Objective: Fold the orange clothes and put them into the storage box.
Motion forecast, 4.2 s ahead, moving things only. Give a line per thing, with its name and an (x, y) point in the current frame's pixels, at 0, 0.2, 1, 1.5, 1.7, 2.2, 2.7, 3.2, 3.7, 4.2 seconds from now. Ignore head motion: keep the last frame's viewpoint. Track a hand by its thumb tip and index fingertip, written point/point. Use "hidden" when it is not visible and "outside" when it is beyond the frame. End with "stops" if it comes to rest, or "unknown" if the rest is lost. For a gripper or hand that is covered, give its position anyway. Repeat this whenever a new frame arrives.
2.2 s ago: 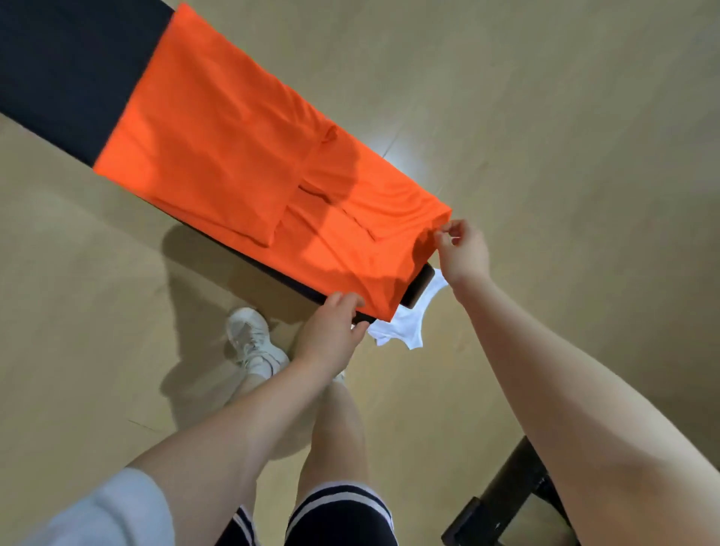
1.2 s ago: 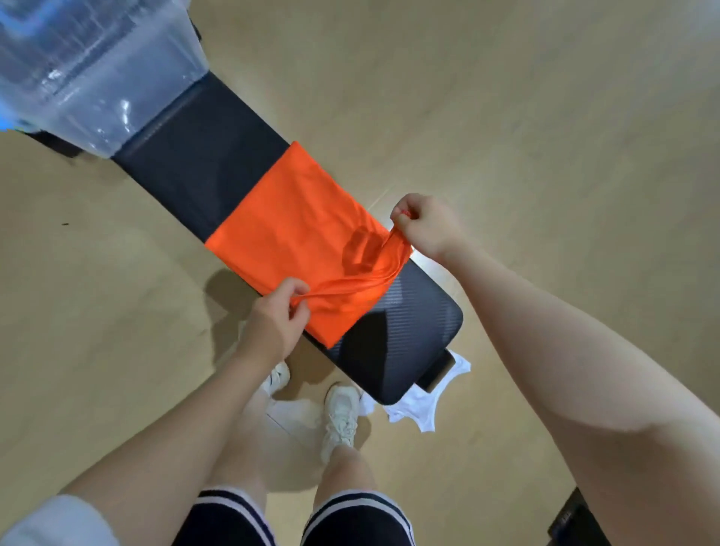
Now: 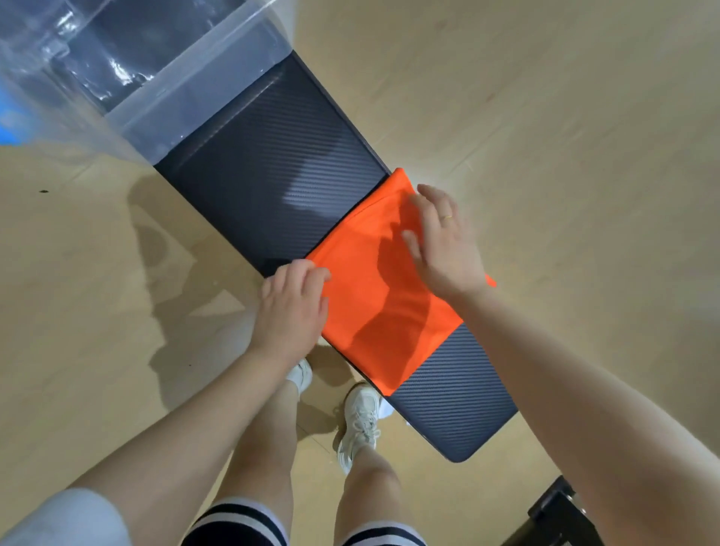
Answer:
orange shirt: (388, 281) (386, 271) (387, 282) (408, 303) (434, 329) (402, 293) (384, 282) (379, 279) (382, 277) (408, 234)
left hand: (319, 296)/(322, 274) (389, 367)/(381, 310) (387, 370)/(376, 375) (392, 394)/(393, 391) (392, 410)/(373, 410) (329, 318)/(327, 318) (344, 308)/(353, 281) (327, 320)/(304, 278) (329, 288)/(322, 295) (337, 239)/(310, 236)
right hand: (404, 229)/(410, 196) (387, 335)/(384, 291) (488, 290)/(483, 281) (501, 314)/(511, 319) (524, 333)/(534, 326) (465, 243)/(459, 237) (389, 283)/(388, 243) (429, 263)/(452, 224) (440, 247)/(446, 237) (461, 216)/(477, 213)

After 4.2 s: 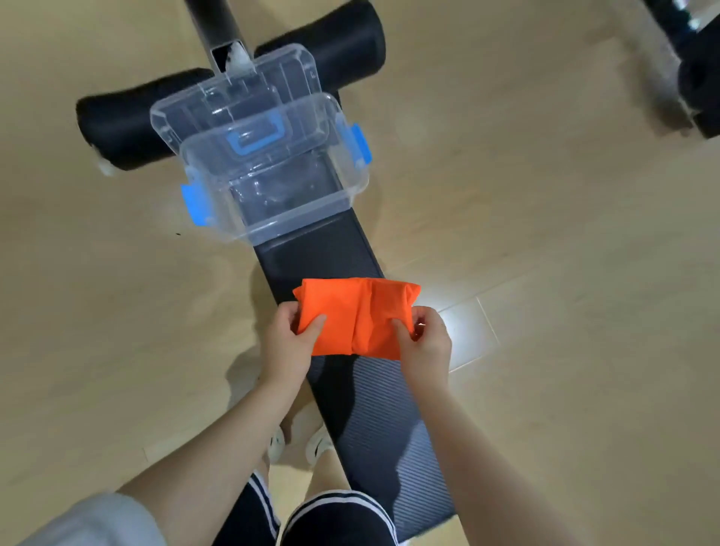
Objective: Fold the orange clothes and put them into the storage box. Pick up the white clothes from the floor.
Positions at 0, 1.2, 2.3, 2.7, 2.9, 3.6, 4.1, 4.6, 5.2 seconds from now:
orange shirt: (356, 317) (274, 154) (290, 179) hidden hidden hidden hidden hidden hidden
white NASA tank top: outside outside outside outside outside (405, 475) outside outside outside
left hand: (323, 310)/(312, 305) (264, 198)/(251, 191) (394, 314)/(405, 314) outside outside (415, 523)/(418, 531) outside outside outside
right hand: (394, 320)/(403, 320) (318, 165)/(327, 151) (399, 359)/(395, 347) outside outside (400, 512)/(400, 514) outside outside outside

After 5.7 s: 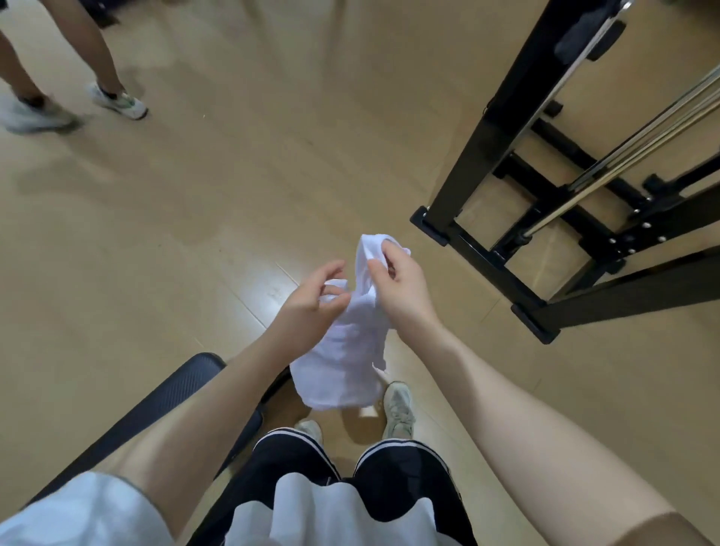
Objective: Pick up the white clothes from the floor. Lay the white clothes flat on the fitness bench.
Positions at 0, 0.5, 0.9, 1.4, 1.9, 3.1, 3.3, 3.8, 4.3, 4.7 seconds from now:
white NASA tank top: (349, 338) (424, 308) (427, 309) (398, 274) (423, 282) (407, 307) (401, 311) (380, 315) (344, 275) (278, 313)
left hand: (345, 293)/(349, 264) (418, 295)/(417, 294) (395, 284)/(394, 276) (368, 257)/(361, 245) (435, 238)/(439, 243) (359, 250)/(367, 245) (375, 278)/(374, 275) (300, 271)/(307, 281) (254, 221)/(262, 218) (175, 326)/(179, 328)
right hand: (376, 261)/(387, 273) (449, 276)/(439, 281) (490, 261)/(494, 272) (460, 236)/(459, 238) (438, 223)/(436, 234) (481, 330)/(508, 330) (484, 311)/(482, 314) (487, 289)/(484, 292) (436, 262)/(432, 257) (336, 371)/(332, 372)

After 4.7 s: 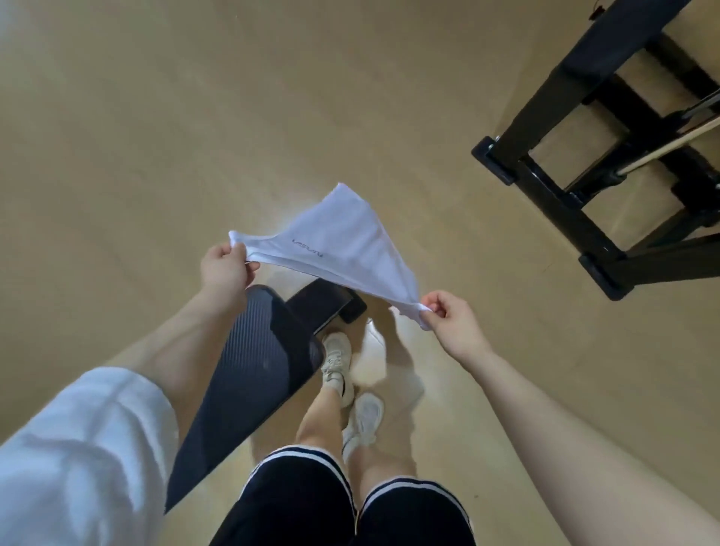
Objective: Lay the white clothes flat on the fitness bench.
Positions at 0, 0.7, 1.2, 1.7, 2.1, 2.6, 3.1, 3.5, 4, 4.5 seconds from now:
white NASA tank top: (343, 245) (236, 368) (177, 421) (188, 416) (188, 416) (188, 416) (188, 439) (171, 454) (169, 442) (193, 421)
left hand: (238, 251)/(244, 254) (56, 408)/(53, 416) outside (47, 534)/(50, 535) (182, 509)/(190, 503) (223, 465)/(220, 463) (220, 510)/(216, 503) (192, 527)/(193, 529) (210, 479)/(216, 472) (289, 400)/(289, 397)
right hand: (422, 314)/(421, 315) (192, 506)/(187, 512) outside outside (255, 460)/(250, 464) (281, 425)/(274, 426) (283, 437)/(279, 436) (273, 444)/(271, 440) (311, 397)/(306, 403) (318, 374)/(308, 377)

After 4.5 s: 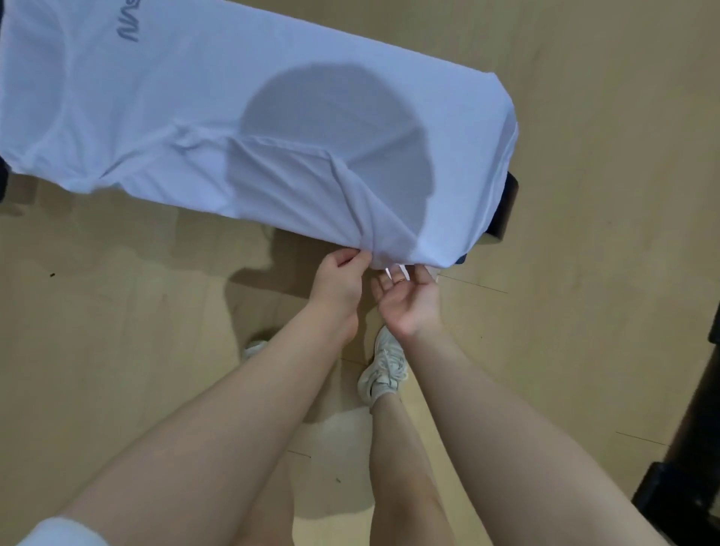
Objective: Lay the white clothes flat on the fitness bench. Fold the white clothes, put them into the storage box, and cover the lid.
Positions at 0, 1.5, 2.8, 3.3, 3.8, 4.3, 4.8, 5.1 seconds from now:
white NASA tank top: (259, 129) (284, 108) (242, 98) (216, 91) (174, 76) (191, 52) (249, 120) (245, 90)
left hand: (368, 248)/(365, 245) (408, 240)/(388, 220) (172, 235)/(169, 216) (89, 149)/(108, 171) (15, 118)/(42, 150) outside (273, 35)/(272, 58) (274, 21)/(267, 43)
right hand: (408, 263)/(399, 253) (509, 250)/(496, 240) (256, 202)/(256, 199) (189, 118)/(202, 131) (203, 100)/(221, 79) (304, 13)/(309, 21) (330, 68)/(332, 90) (350, 53)/(360, 55)

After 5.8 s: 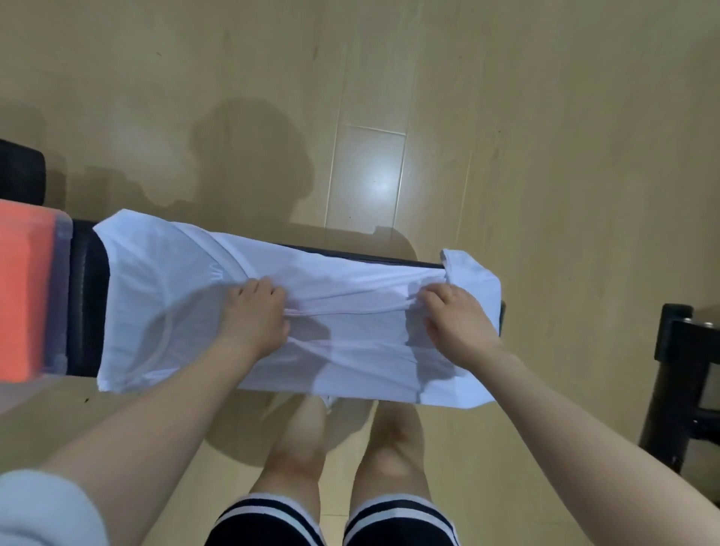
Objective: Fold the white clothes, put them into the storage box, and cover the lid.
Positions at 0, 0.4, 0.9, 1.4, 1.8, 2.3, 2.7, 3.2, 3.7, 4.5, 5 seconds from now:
white NASA tank top: (302, 315) (308, 318) (342, 312) (342, 321) (341, 319) (356, 321) (338, 321) (318, 315) (298, 313) (311, 318) (315, 316)
left hand: (274, 314)/(271, 303) (434, 295)/(418, 284) (434, 277)/(424, 265) (436, 342)/(442, 332) (428, 274)/(420, 260) (424, 266)/(415, 268) (410, 320)/(388, 303) (264, 280)/(258, 252) (227, 267)/(193, 228) (322, 337)/(310, 342) (333, 346)/(332, 324)
right hand: (434, 323)/(428, 305) (478, 260)/(469, 271) (469, 257)/(478, 258) (523, 304)/(525, 311) (508, 280)/(509, 289) (517, 285)/(502, 297) (508, 318)/(534, 313) (334, 330)/(323, 284) (329, 317)/(344, 278) (448, 341)/(454, 340) (431, 362)/(429, 329)

